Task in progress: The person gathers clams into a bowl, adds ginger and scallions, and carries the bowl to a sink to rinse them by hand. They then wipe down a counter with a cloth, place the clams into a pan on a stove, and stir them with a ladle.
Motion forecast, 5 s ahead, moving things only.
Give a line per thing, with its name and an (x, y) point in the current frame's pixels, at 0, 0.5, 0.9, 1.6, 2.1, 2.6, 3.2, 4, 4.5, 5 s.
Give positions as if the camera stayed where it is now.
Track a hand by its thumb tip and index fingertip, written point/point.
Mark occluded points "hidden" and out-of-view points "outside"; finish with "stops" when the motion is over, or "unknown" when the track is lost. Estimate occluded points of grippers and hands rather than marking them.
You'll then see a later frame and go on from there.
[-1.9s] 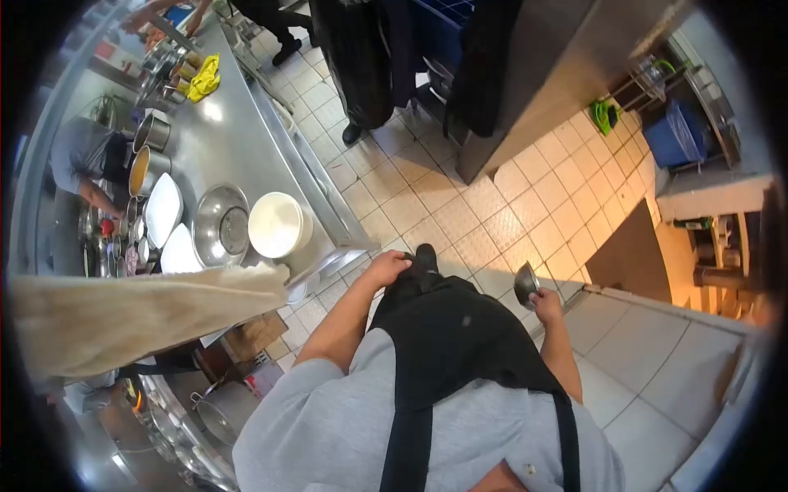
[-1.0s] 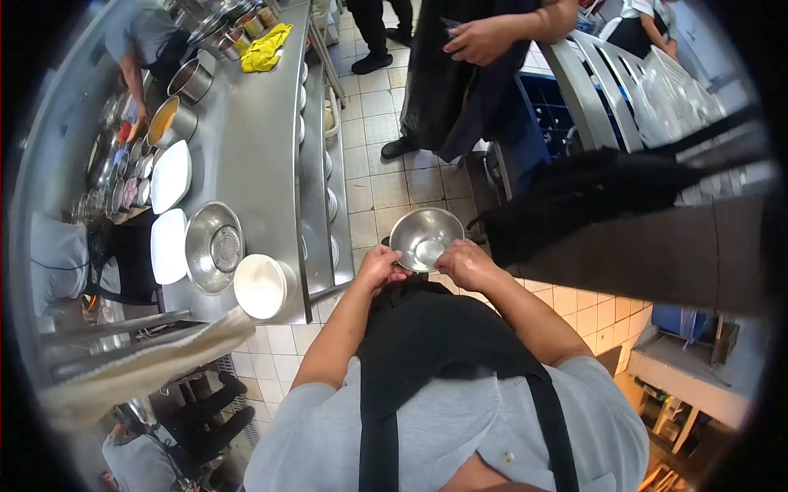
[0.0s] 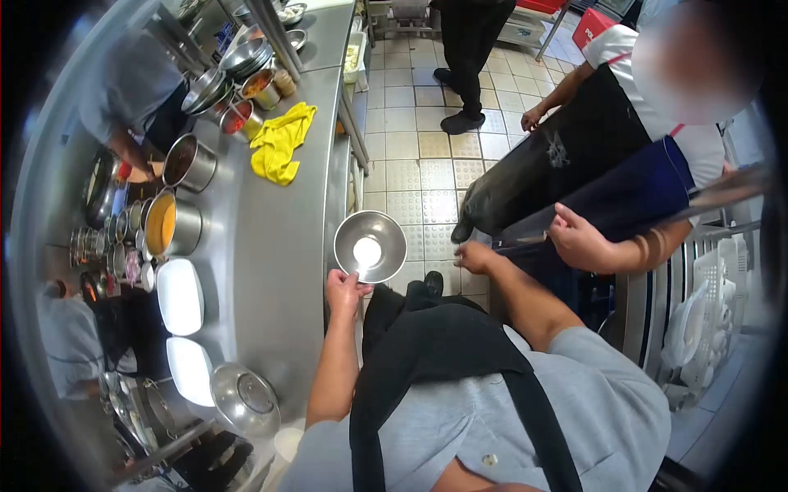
small steel bowl: (369, 247) (382, 147) (455, 92) (513, 45) (527, 20) (496, 4) outside (444, 19) (446, 17) (448, 13)
left hand: (356, 273)/(351, 276) (363, 164)/(358, 166) (436, 95)/(430, 93) (498, 40)/(493, 38) (516, 18)/(513, 16) (482, 7)/(481, 10) (467, 17)/(465, 20) (453, 16)/(442, 18) (452, 16)/(441, 16) (455, 17)/(448, 22)
right hand: (456, 264)/(458, 255) (454, 174)/(458, 170) (502, 155)/(505, 160) (529, 38)/(521, 54) (543, 21)/(537, 31) (505, 3)/(498, 2) outside (449, 20)/(443, 16) (452, 14)/(448, 15) (457, 11)/(455, 13)

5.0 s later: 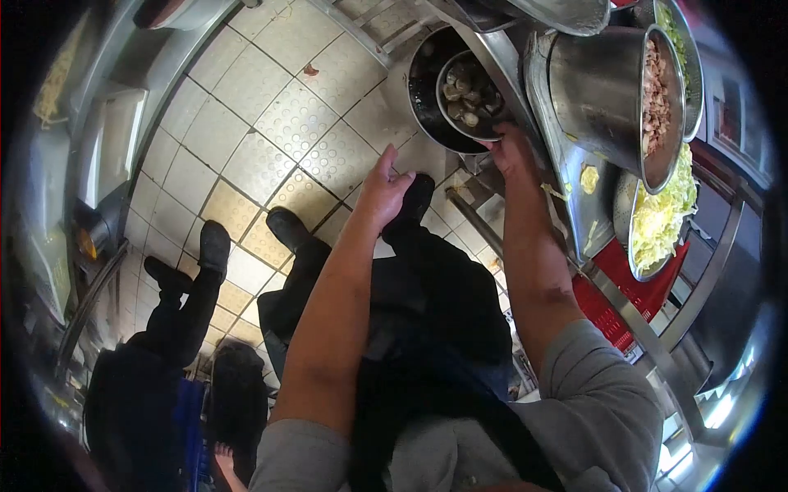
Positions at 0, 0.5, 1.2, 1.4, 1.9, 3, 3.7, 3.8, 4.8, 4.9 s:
small steel bowl: (473, 96) (440, 181) (319, 358) (311, 380) (260, 439) (277, 489) (278, 488) (269, 490) (167, 472) (157, 468)
bunch of clams: (469, 96) (431, 171) (312, 346) (309, 370) (262, 430) (277, 485) (278, 485) (270, 486) (168, 470) (157, 465)
left hand: (413, 176)/(390, 148) (400, 218)/(383, 200) (310, 365)/(296, 369) (308, 383)/(298, 386) (273, 439)/(266, 434) (302, 485)/(299, 483) (299, 486)/(296, 481) (290, 488)/(287, 482) (182, 473)/(182, 472) (170, 469)/(170, 467)
right hand: (494, 126)/(490, 117) (458, 206)/(451, 189) (369, 343)/(364, 323) (370, 387)/(362, 367) (403, 386)/(403, 368) (359, 275)/(351, 255) (277, 377)/(270, 366) (283, 331)/(281, 331) (175, 390)/(169, 383) (124, 415)/(118, 408)

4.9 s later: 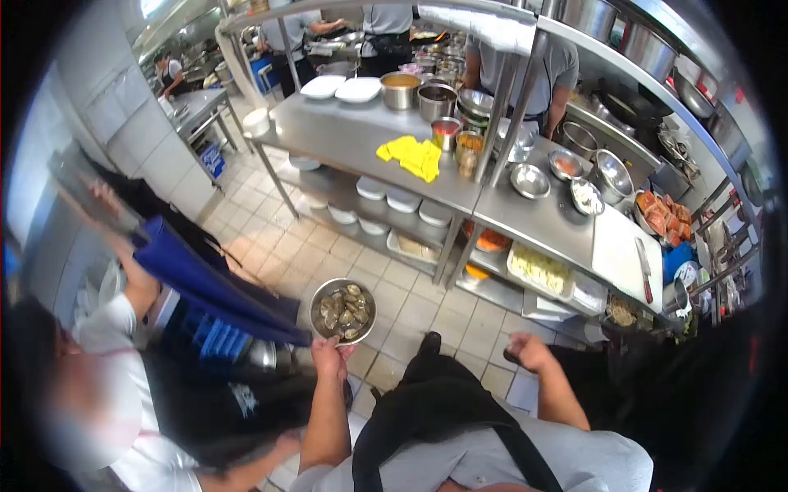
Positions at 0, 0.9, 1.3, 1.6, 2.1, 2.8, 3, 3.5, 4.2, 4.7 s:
small steel bowl: (342, 311) (303, 192) (315, 149) (338, 148) (341, 137) stops
bunch of clams: (343, 312) (304, 193) (316, 150) (338, 149) (342, 139) stops
shredded ginger: hidden hidden hidden hidden hidden hidden hidden hidden (300, 133) (278, 168)
left hand: (336, 336)/(332, 333) (293, 209)/(290, 207) (302, 160)/(299, 162) (324, 159)/(321, 159) (320, 147)/(320, 153) (299, 165)/(296, 168) (296, 169)/(295, 171) (302, 156)/(309, 158) (301, 128)/(314, 123) (275, 159)/(278, 163)
right hand: (513, 349)/(512, 341) outside outside outside outside outside outside outside (301, 123)/(299, 123) (354, 136)/(354, 140)

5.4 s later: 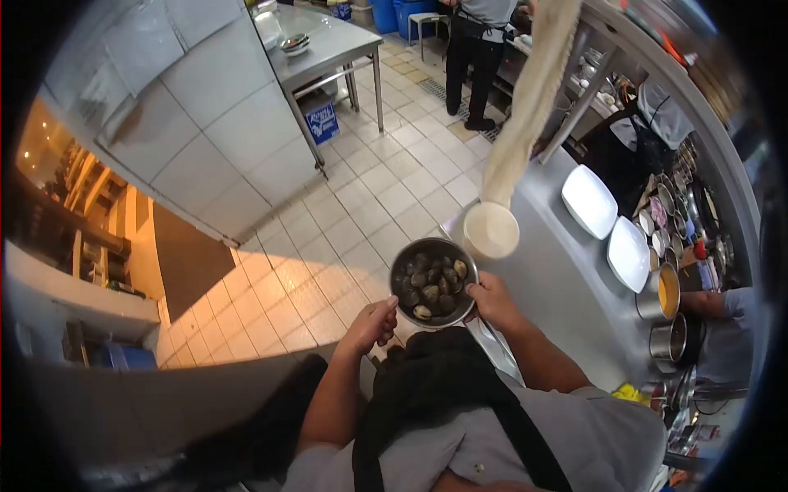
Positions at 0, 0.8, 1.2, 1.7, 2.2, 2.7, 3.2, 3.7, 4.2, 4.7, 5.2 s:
small steel bowl: (433, 282) (347, 139) (350, 86) (345, 46) (357, 24) (371, 19) (367, 7) outside outside outside outside
bunch of clams: (433, 285) (348, 141) (352, 88) (346, 47) (358, 25) (371, 19) (368, 8) (368, 0) outside outside outside
left hand: (393, 298)/(388, 319) (338, 157)/(342, 164) (347, 98)/(347, 102) (347, 52)/(348, 54) (359, 29)/(360, 30) (374, 22)/(376, 23) (367, 9)/(368, 10) (369, 1)/(370, 1) outside outside outside
right hand: (469, 285)/(461, 287) (373, 134)/(371, 141) (455, 140)/(457, 147) (458, 94)/(461, 100) (469, 120)/(471, 119) (458, 50)/(461, 54) (432, 45)/(435, 47) outside outside outside outside

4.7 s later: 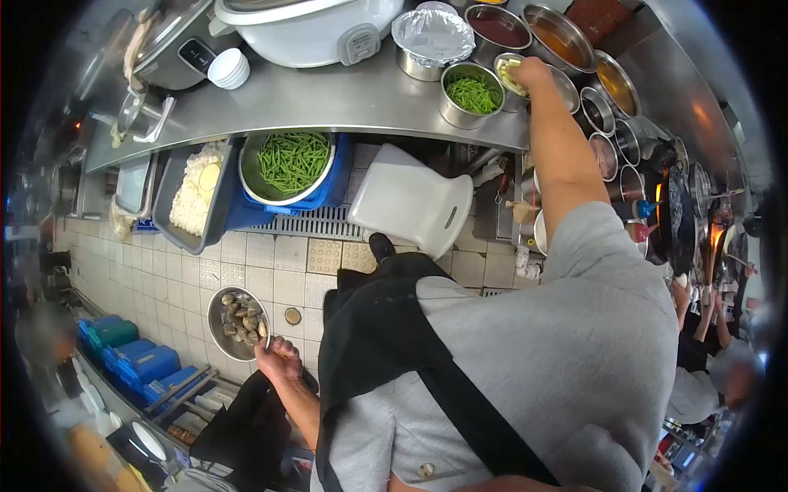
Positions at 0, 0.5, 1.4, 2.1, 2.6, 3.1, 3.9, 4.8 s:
small steel bowl: (239, 323) (239, 271) (235, 273) (234, 271) (220, 294) (175, 344) (132, 360) (82, 336)
bunch of clams: (243, 320) (242, 268) (239, 270) (239, 268) (221, 294) (176, 344) (133, 359) (82, 334)
pale scallion pieces: hidden (533, 74) (532, 71) (536, 65) (326, 119) hidden hidden hidden
left hand: (260, 339)/(271, 345) (257, 290)/(266, 299) (254, 291)/(262, 299) (252, 290)/(260, 298) (239, 310)/(246, 310) (189, 354)/(194, 352) (139, 358)/(140, 357) (86, 335)/(86, 335)
right hand: (510, 70)/(520, 70) (531, 65)/(530, 61) (528, 65)/(529, 61) (540, 52)/(533, 54) (315, 98)/(315, 111) (202, 248)/(209, 245) (98, 262)/(102, 258) (119, 240)/(121, 239)

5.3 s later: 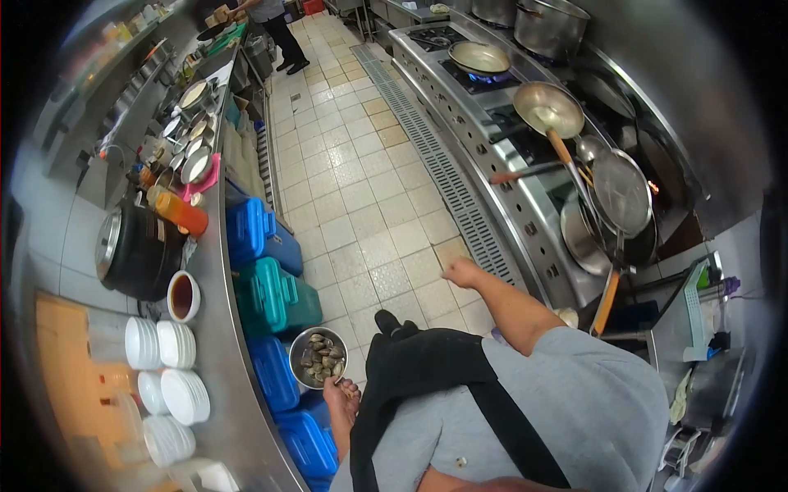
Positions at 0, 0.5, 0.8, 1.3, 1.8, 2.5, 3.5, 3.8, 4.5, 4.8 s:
small steel bowl: (318, 358) (285, 181) (298, 138) (298, 80) (332, 29) (392, 3) (423, 0) (423, 0) (426, 13) (423, 6)
bunch of clams: (320, 358) (288, 186) (300, 142) (298, 83) (333, 31) (392, 6) (424, 2) (424, 2) (426, 15) (424, 8)
left hand: (335, 374)/(340, 382) (293, 210)/(296, 215) (302, 164)/(306, 168) (296, 98)/(297, 102) (329, 42)/(330, 44) (385, 10)/(382, 12) (405, 4)/(406, 6) (406, 0)/(405, 1) (416, 0)/(409, 4) (414, 5)/(410, 7)
right hand: (443, 277)/(453, 279) (486, 290)/(490, 294) (427, 165)/(435, 171) (409, 132)/(413, 133) (395, 89)/(400, 94) (386, 25)/(386, 29) outside outside (428, 12)/(432, 14) (425, 6)/(429, 8)

